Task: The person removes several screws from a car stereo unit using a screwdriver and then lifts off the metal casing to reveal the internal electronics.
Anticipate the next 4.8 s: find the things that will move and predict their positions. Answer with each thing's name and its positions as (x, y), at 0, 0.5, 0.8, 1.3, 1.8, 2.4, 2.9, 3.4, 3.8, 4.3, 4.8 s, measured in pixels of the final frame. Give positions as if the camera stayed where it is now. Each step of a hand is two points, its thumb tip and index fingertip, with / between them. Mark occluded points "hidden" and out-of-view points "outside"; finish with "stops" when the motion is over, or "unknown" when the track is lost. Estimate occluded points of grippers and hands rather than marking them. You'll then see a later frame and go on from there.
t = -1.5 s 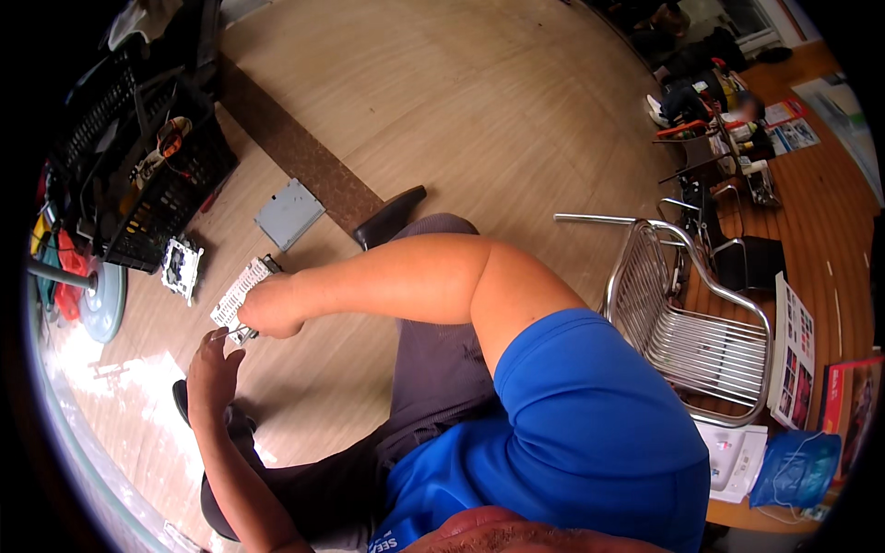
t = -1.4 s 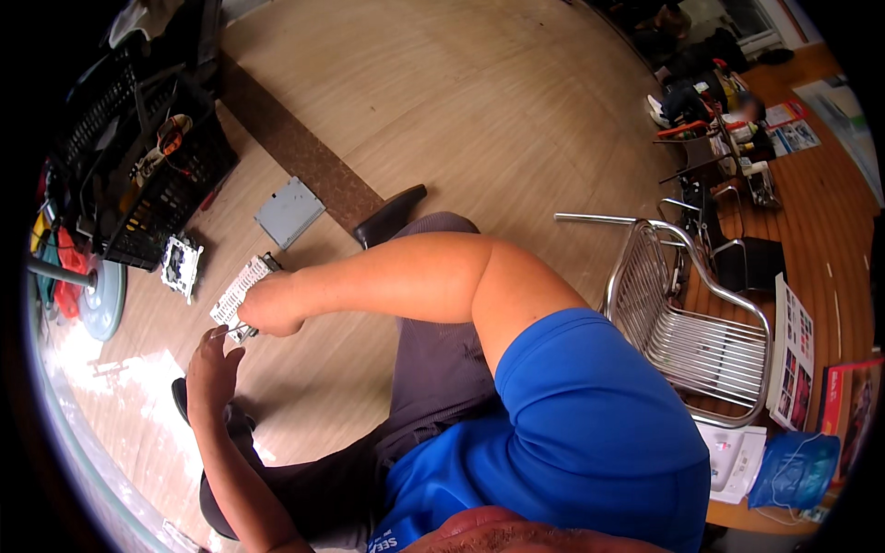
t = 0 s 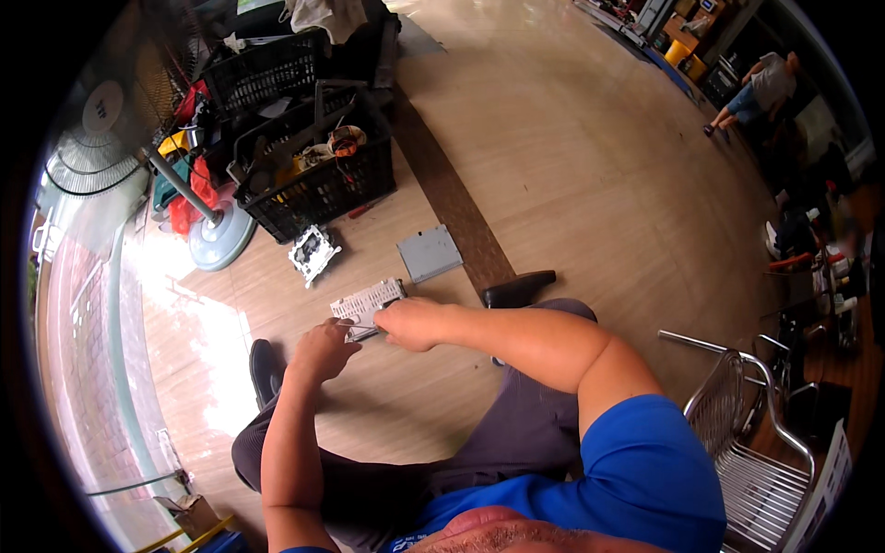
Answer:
car stereo unit: (366, 306) (369, 303) (371, 303) (366, 308) (364, 313) (367, 305) (371, 324) (324, 326) (323, 329) (364, 312) (366, 309)
thin screwdriver: (365, 326) (362, 330) (367, 332) (369, 332) (376, 333) (378, 327) (391, 328) (388, 328) (386, 329) (383, 329) (378, 334)
left hand: (357, 346)/(348, 328) (356, 350)/(350, 328) (359, 347)/(352, 325) (356, 345)/(347, 326) (359, 345)/(349, 324) (355, 339)/(346, 318) (359, 343)/(355, 335) (373, 345)/(373, 332) (376, 348)/(371, 334) (376, 347)/(367, 337) (375, 347)/(363, 337)
right hand: (391, 342)/(391, 330) (387, 339)/(390, 327) (392, 341)/(394, 330) (394, 343)/(395, 331) (401, 341)/(400, 330) (403, 339)/(396, 326) (407, 330)/(397, 325) (395, 317)/(384, 319) (399, 322)/(388, 322) (404, 324)/(396, 327) (391, 334)/(387, 330)

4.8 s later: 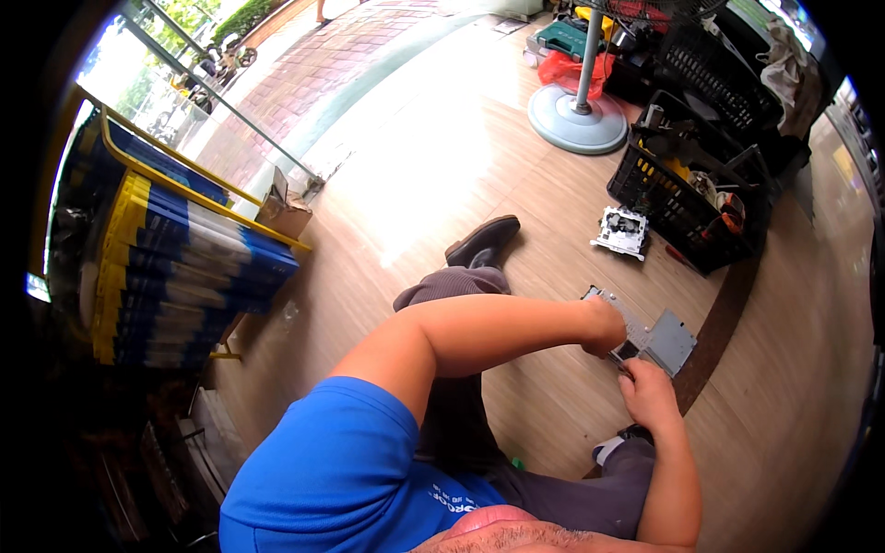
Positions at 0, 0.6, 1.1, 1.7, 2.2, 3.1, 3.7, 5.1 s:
car stereo unit: (626, 333) (623, 330) (623, 334) (615, 330) (605, 337) (605, 318) (601, 328) (616, 335)
thin screwdriver: (618, 364) (602, 368) (575, 370) (556, 387) (553, 388) (556, 402) (559, 411) hidden
left hand: (597, 360)/(599, 342) (593, 349)/(595, 332) (600, 340)/(607, 326) (601, 323)/(622, 300) (592, 330)/(597, 320) (578, 338)/(575, 338) (582, 346)/(581, 337) (629, 323)/(647, 303)
right hand: (625, 378)/(625, 370) (613, 381)/(609, 376) (601, 390)/(592, 389) (581, 420)/(572, 409) (576, 417)/(567, 409) (567, 429)/(559, 420) (581, 436)/(572, 424) (662, 365)/(665, 365)

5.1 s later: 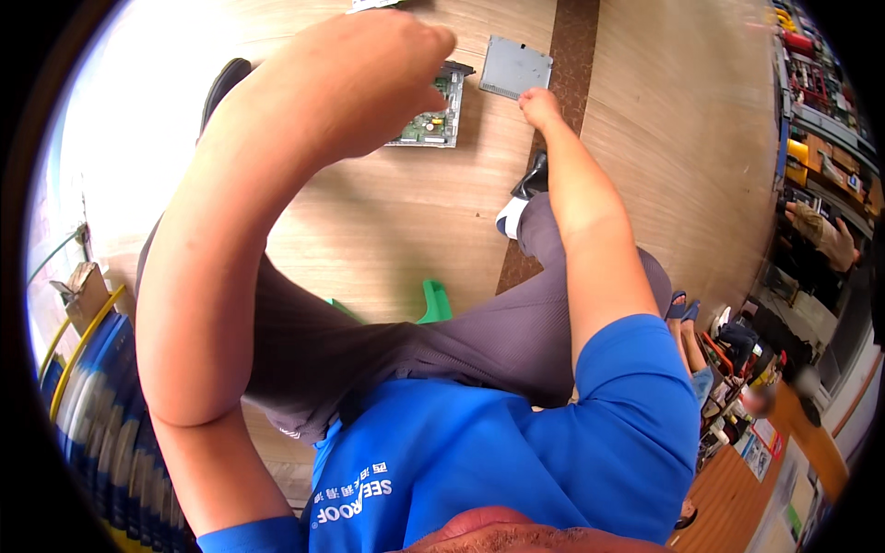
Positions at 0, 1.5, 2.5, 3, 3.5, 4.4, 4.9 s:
thin screwdriver: hidden hidden (522, 56) (493, 99) hidden hidden (655, 129)
gray metal cover plate: (516, 68) (516, 68) (516, 68) (516, 68) (516, 68) (549, 68) (521, 141)
left hand: (422, 89)/(439, 42) (406, 115)/(427, 72) (408, 122)/(430, 79) (407, 113)/(424, 72) (399, 121)/(411, 80) (402, 98)/(402, 63) (477, 105)/(508, 19)
right hand: (519, 99)/(522, 98) (534, 82)/(537, 85) (523, 67)/(526, 68) (493, 105)/(493, 106) (494, 103)/(497, 103) (560, 50)/(564, 51) (603, 113)/(584, 95)

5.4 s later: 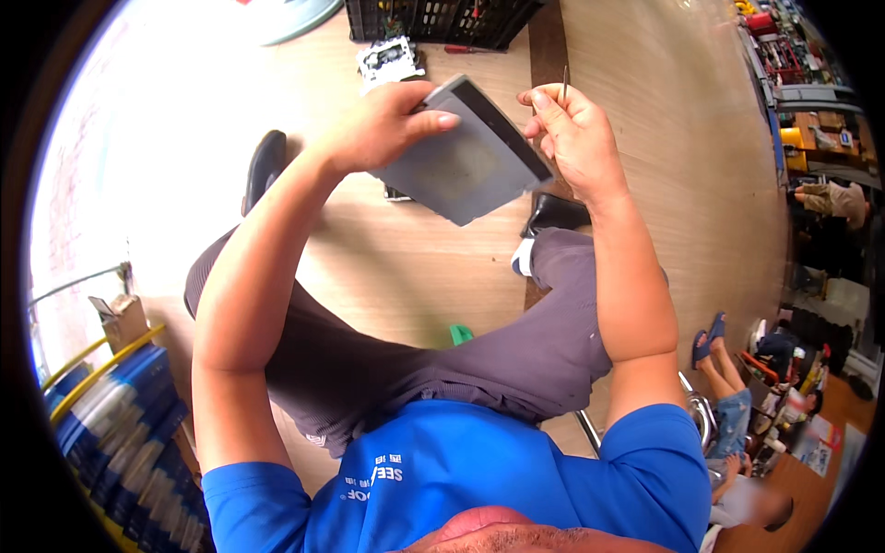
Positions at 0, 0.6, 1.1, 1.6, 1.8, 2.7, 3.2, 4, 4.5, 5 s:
thin screwdriver: (564, 87) (510, 119) (579, 99) hidden hidden (557, 75) (542, 96) (532, 113) (529, 115) (524, 119)
gray metal cover plate: (463, 152) (419, 108) (468, 86) (471, 148) (471, 166) (425, 164) (422, 166) (417, 163) stops
left hand: (452, 119)/(447, 115) (355, 65)/(368, 79) (376, 42)/(381, 37) (406, 144)/(398, 138) (419, 155)/(408, 136) (388, 186)/(400, 185) (390, 189)/(400, 186) (386, 184)/(394, 180) stops
right hand: (530, 101)/(520, 109) (489, 133)/(489, 136) (546, 110)/(544, 98) (533, 130)/(516, 110) (518, 136)/(507, 128) (571, 97)/(576, 98) (557, 109)/(558, 106) (547, 121)/(543, 114) (543, 124)/(543, 119) (536, 126)/(536, 122)

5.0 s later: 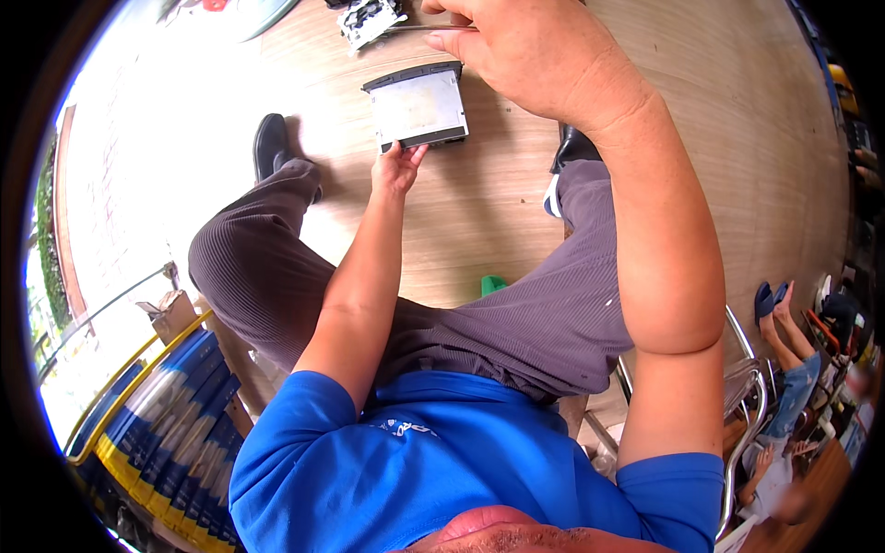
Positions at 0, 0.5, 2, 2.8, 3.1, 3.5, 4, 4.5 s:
thin screwdriver: (431, 28) (421, 36) (417, 54) (419, 64) (419, 57) (426, 57) (437, 55) (448, 25)
left hand: (392, 139)/(398, 132) (391, 141)/(397, 133) (394, 140)/(400, 132) (395, 136)/(402, 128) (401, 132)/(408, 132) (409, 133)/(407, 151) (416, 139)/(373, 134) (414, 101)/(382, 75)
right hand: (447, 30)/(457, 26) (443, 39)/(456, 28) (428, 54)/(442, 43) (424, 61)/(406, 48) (425, 63)/(404, 45) (432, 62)/(432, 46) (441, 61)/(440, 48) (464, 30)/(480, 29)

